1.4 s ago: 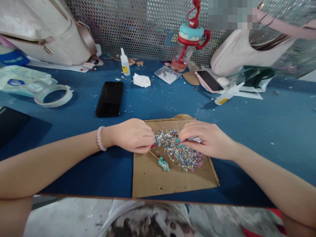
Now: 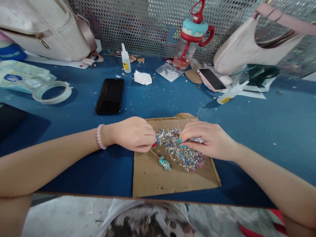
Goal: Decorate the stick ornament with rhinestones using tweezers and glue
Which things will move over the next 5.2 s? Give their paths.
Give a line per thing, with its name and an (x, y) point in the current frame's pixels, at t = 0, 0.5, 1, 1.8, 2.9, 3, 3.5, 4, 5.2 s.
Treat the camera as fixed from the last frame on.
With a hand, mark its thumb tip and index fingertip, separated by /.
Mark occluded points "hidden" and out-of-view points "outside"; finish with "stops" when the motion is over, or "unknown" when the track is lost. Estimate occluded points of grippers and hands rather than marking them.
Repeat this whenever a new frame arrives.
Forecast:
metal tweezers: (192, 140) (193, 139) (192, 139) (199, 172) (197, 176) (197, 175) (196, 173) (196, 172) (194, 174)
right hand: (182, 143)/(181, 145) (182, 141)/(182, 145) (182, 141)/(183, 144) (190, 172)/(190, 174) (188, 180)/(188, 180) (188, 179)/(188, 179) (187, 176)/(188, 178) (186, 175)/(185, 176) (181, 174)/(182, 177)

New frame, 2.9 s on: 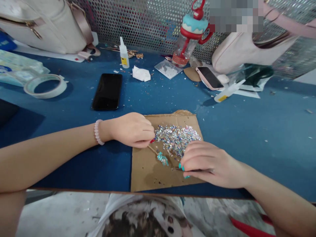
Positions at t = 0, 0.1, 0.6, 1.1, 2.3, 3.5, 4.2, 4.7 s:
metal tweezers: (195, 170) (195, 169) (193, 167) (194, 166) (192, 169) (191, 169) (190, 168) (191, 154)
right hand: (186, 174)/(185, 174) (186, 173)/(185, 173) (184, 170)/(185, 172) (183, 169)/(183, 170) (179, 168)/(180, 171) (179, 170)/(180, 172) (180, 172)/(181, 172) (184, 155)/(185, 158)

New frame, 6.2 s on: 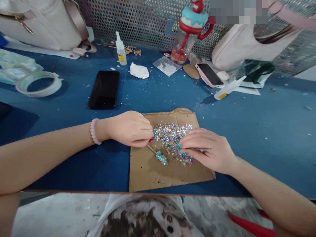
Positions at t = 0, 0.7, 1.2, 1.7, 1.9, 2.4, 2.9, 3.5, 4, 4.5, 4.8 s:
metal tweezers: (192, 149) (190, 146) (189, 146) (189, 146) (189, 145) (188, 145) (188, 145) (188, 145) (188, 145) (193, 159) (190, 157)
right hand: (181, 148)/(182, 152) (180, 145)/(180, 149) (180, 147)/(180, 150) (180, 146)/(180, 149) (179, 146)/(179, 149) (179, 145)/(179, 149) (179, 146)/(179, 149) (179, 145)/(179, 148) (179, 146)/(179, 149) (180, 159)/(181, 164) (180, 158)/(180, 163)

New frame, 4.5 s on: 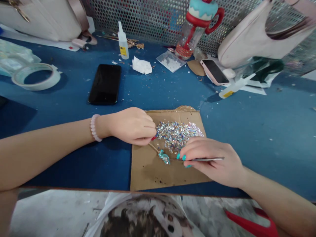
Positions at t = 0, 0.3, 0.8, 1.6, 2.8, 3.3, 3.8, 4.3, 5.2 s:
metal tweezers: (198, 159) (196, 158) (195, 157) (194, 158) (206, 156) (205, 156) (200, 155) (195, 156) (195, 157)
right hand: (185, 159)/(185, 164) (184, 159)/(184, 163) (183, 159)/(183, 162) (183, 160)/(183, 164) (195, 157)/(193, 160) (194, 157)/(194, 160) (189, 156)/(187, 161) (185, 158)/(184, 160) (184, 159)/(183, 161)

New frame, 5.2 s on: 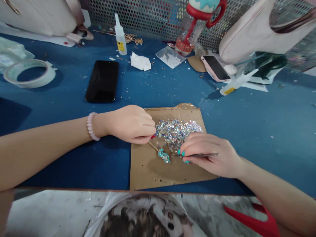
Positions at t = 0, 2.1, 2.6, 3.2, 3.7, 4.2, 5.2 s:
metal tweezers: (196, 155) (190, 152) (192, 152) (193, 153) (203, 142) (195, 135) (194, 141)
gold stick ornament with turquoise head: (157, 149) (147, 149) (147, 149) (147, 149) (159, 157) stops
right hand: (185, 158)/(184, 160) (181, 153)/(179, 156) (181, 153)/(179, 155) (182, 154)/(180, 156) (189, 143)/(188, 146) (186, 135)/(183, 138) (183, 140)/(183, 144)

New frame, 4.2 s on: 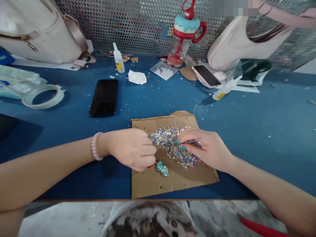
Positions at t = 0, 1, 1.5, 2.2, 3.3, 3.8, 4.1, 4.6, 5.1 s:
metal tweezers: (190, 141) (188, 147) (189, 146) (189, 147) (193, 152) (192, 158) (185, 158) (184, 157) (193, 161)
left hand: (150, 167)/(143, 158) (154, 163)/(144, 157) stops
right hand: (181, 141)/(179, 144) (179, 147)/(179, 150) (179, 145)/(178, 149) (179, 148)/(179, 151) (181, 152)/(182, 158) (179, 161)/(179, 164) (174, 158)/(174, 163) (174, 158)/(174, 163) (179, 163)/(179, 169)

